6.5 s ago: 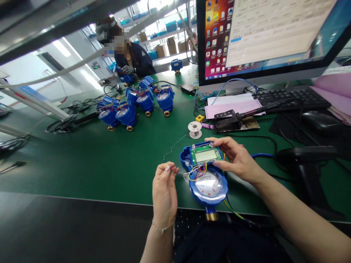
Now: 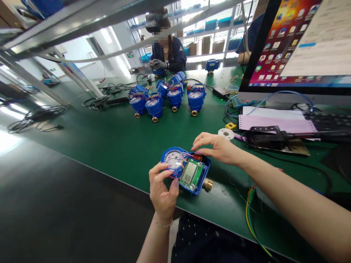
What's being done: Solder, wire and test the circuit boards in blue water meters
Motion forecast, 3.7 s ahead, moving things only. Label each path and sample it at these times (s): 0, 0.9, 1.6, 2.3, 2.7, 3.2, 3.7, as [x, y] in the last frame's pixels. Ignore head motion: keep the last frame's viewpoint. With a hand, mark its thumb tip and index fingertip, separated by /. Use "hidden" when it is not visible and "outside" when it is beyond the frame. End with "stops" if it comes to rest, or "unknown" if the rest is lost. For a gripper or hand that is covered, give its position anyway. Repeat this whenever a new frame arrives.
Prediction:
yellow-green test cable with connector: [248, 208] [248, 208] [248, 208] [268, 247] [239, 228] [214, 210] [212, 207]
left hand: [176, 179]/[171, 172] [200, 188]/[171, 165] [195, 183]/[168, 162] [218, 206]/[221, 206] [239, 233]/[245, 233] [192, 187]/[198, 190] [198, 182]/[202, 183]
right hand: [196, 153]/[192, 152] [201, 185]/[201, 155] [251, 176]/[255, 157] [282, 224]/[259, 209] outside/[248, 257] [255, 229]/[244, 222] [254, 233]/[244, 223]

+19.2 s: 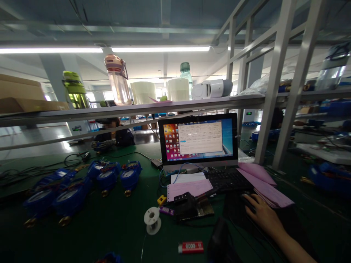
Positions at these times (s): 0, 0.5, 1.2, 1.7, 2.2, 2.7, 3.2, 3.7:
red lighter: [191, 248] [191, 248] [191, 248] [191, 248] [179, 240] outside outside outside
black computer mouse: [248, 202] [250, 202] [242, 211] [232, 223] stops
right hand: [247, 206]/[244, 196] [248, 204]/[247, 193] outside outside [182, 243]/[180, 245] outside outside outside

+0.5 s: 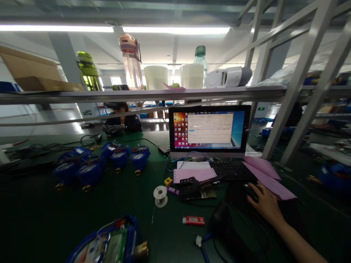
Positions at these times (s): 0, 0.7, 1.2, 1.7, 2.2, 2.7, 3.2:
red lighter: [194, 220] [194, 220] [194, 220] [184, 213] outside stops
black computer mouse: [251, 192] [245, 197] [236, 203] stops
right hand: [250, 192]/[250, 183] outside [174, 250]/[178, 248] [186, 216]/[185, 217] [172, 258]/outside outside outside

